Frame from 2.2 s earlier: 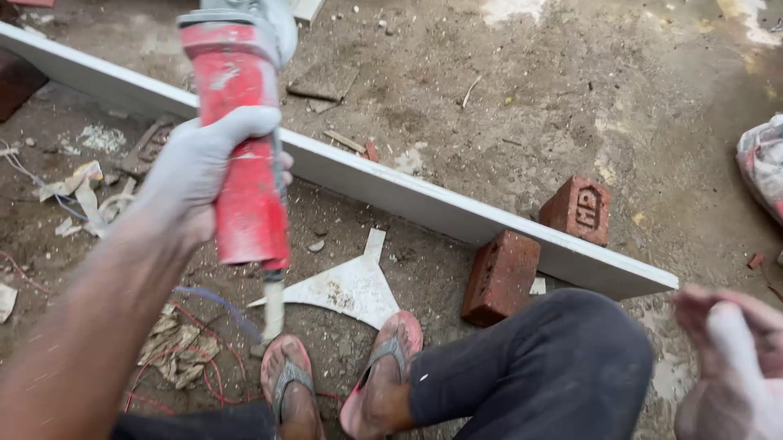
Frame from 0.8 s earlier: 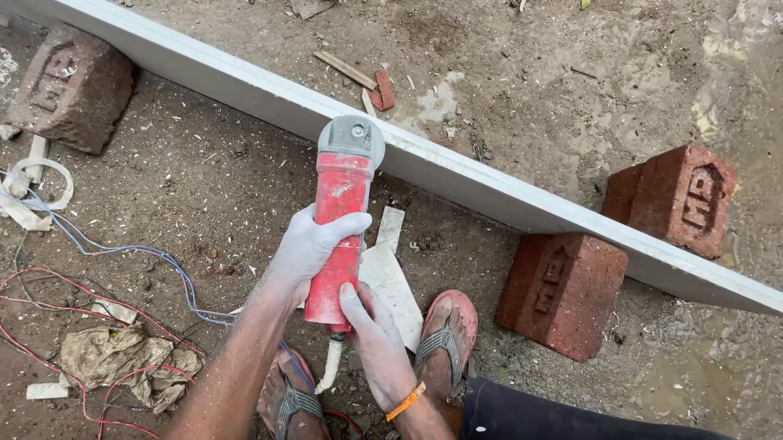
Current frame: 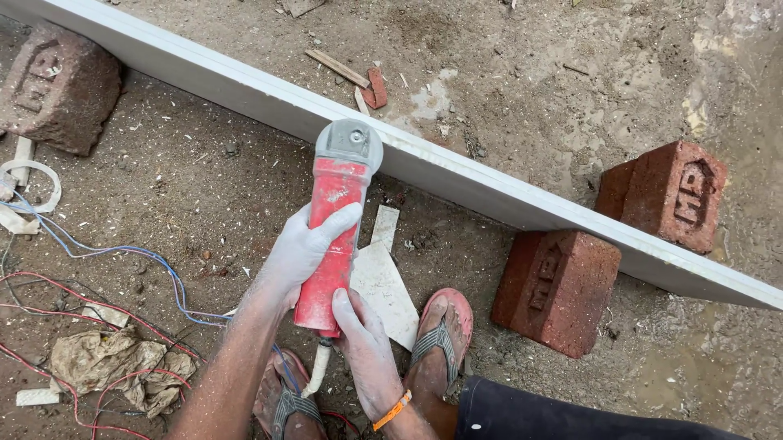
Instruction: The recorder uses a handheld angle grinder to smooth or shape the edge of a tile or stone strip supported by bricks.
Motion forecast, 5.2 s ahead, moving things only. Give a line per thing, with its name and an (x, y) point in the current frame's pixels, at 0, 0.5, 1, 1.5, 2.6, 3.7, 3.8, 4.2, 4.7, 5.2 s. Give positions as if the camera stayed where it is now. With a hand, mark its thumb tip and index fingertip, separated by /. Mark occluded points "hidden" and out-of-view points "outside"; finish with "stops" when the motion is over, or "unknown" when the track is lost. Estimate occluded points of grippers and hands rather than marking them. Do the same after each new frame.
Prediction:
red angle grinder: (335, 226) (343, 228) (346, 227) (330, 223) (331, 223) (336, 225) (335, 223) (359, 236) (377, 234) (366, 233)
left hand: (355, 209)/(352, 210) (364, 211)/(359, 213) (368, 211)/(362, 218) (349, 202)/(347, 212) (353, 202)/(353, 213) (359, 206)/(358, 216) (356, 204)/(354, 214) (383, 218)/(382, 222) (401, 222)/(397, 225) (390, 215)/(388, 222)
right hand: (341, 292)/(320, 284) (347, 290)/(323, 287) (347, 288)/(321, 286) (336, 290)/(310, 288) (342, 287)/(315, 297) (340, 288)/(316, 294) (337, 290)/(315, 292) (358, 292)/(331, 300) (367, 295)/(342, 304) (357, 295)/(332, 300)

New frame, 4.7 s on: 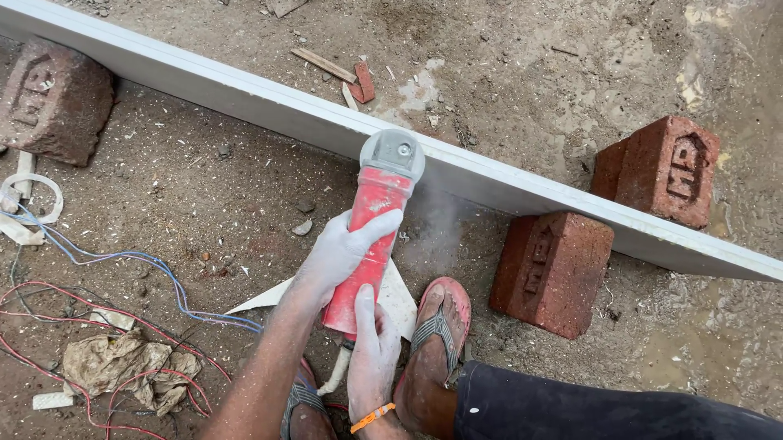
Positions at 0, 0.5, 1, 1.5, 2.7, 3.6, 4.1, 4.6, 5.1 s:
red angle grinder: (372, 232) (360, 231) (333, 225) (340, 220) (293, 213) (283, 209) (290, 210) (300, 227) (328, 225)
left hand: (393, 218)/(391, 222) (381, 212)/(381, 219) (353, 203)/(352, 215) (361, 202)/(361, 210) (305, 182)/(311, 196) (296, 180)/(305, 195) (307, 183)/(315, 197) (323, 201)/(329, 210) (345, 203)/(352, 208)
right hand: (365, 293)/(343, 303) (354, 293)/(332, 299) (338, 287)/(318, 295) (348, 249)/(331, 233) (290, 232)/(254, 240) (294, 238)/(260, 247) (308, 240)/(274, 239) (309, 251)/(279, 238) (328, 253)/(294, 242)

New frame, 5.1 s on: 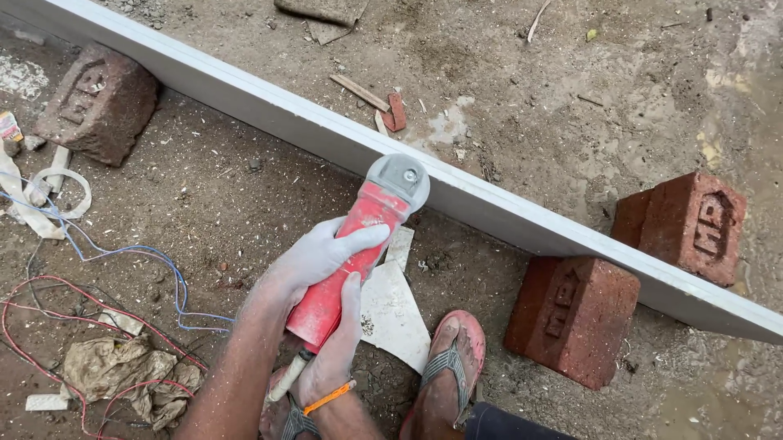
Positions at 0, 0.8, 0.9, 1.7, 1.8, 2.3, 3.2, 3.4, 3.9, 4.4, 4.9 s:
red angle grinder: (358, 249) (324, 235) (326, 235) (356, 250) (345, 246) (364, 253) (315, 228) (334, 241) (316, 223) (357, 245) (312, 224)
left hand: (379, 230)/(382, 234) (342, 212)/(345, 225) (345, 212)/(346, 223) (374, 231)/(377, 232) (370, 226)/(372, 230) (389, 235)/(391, 237) (337, 203)/(338, 219) (352, 217)/(355, 222) (335, 199)/(337, 215) (383, 228)/(386, 231) (347, 215)/(286, 160)
right hand: (357, 278)/(322, 264) (339, 267)/(302, 271) (331, 268)/(292, 282) (351, 280)/(321, 266) (354, 278)/(325, 262) (366, 285)/(321, 275) (335, 262)/(295, 270) (332, 272)/(293, 277) (334, 259)/(293, 267) (363, 282)/(327, 269) (318, 259)/(281, 251)

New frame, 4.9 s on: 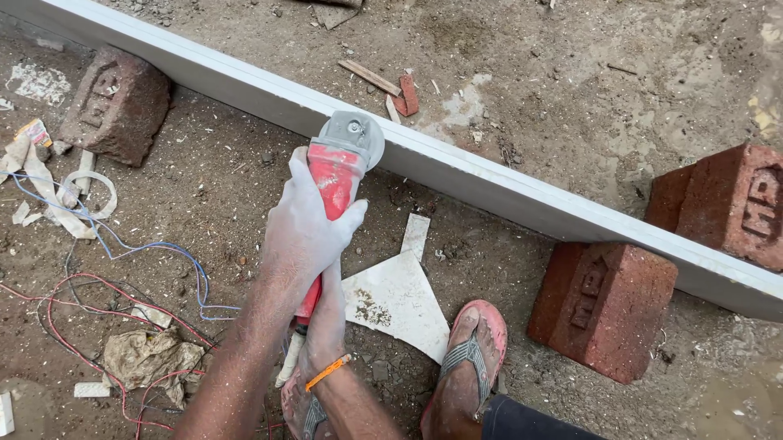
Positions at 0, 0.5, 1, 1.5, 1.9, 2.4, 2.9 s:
red angle grinder: (328, 216) (359, 226) (325, 212) (368, 228) (387, 234) stops
left hand: (363, 206)/(300, 151) (380, 227)/(345, 136) (348, 206)/(297, 125) (391, 230)/(366, 139) (411, 241)/(397, 147) (423, 236)/(405, 146) (425, 231)/(403, 145)
right hand: (335, 252)/(299, 243) (359, 270)/(317, 251) (330, 255)/(289, 246) (374, 275)/(322, 262) (387, 283)/(324, 276) (388, 282)/(331, 273) unknown

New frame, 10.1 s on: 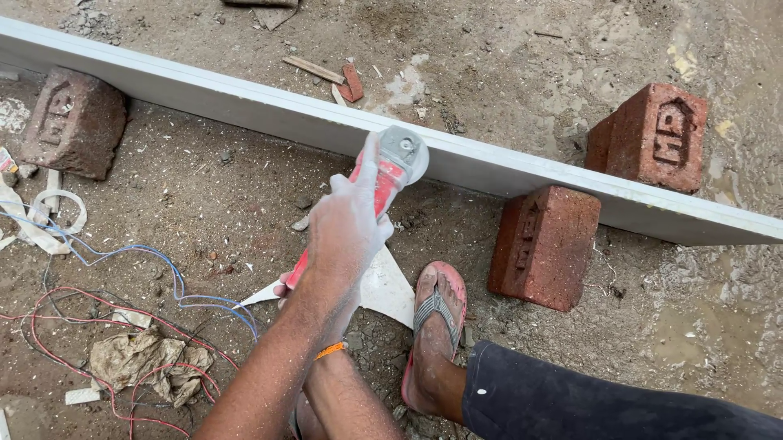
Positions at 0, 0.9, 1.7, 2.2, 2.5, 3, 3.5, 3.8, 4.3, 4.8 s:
red angle grinder: (354, 215) (324, 213) (274, 215) (248, 209) (265, 213) (273, 212) (278, 214) (283, 216) (288, 218) (291, 220)
left hand: (382, 226)/(362, 133) (350, 217)/(308, 130) (301, 215)/(260, 196) (274, 206)/(232, 183) (289, 214)/(248, 187) (299, 214)/(257, 183) (301, 217)/(262, 184) (304, 221)/(266, 185) (310, 223)/(272, 188) (314, 223)/(275, 187)
right hand: (404, 312)/(367, 314) (338, 256)/(285, 262) (292, 255)/(256, 252) (270, 244)/(224, 249) (277, 249)/(234, 248) (284, 249)/(241, 241) (289, 254)/(254, 246) (292, 255)/(254, 246) (298, 258)/(252, 250) (300, 259)/(256, 251)

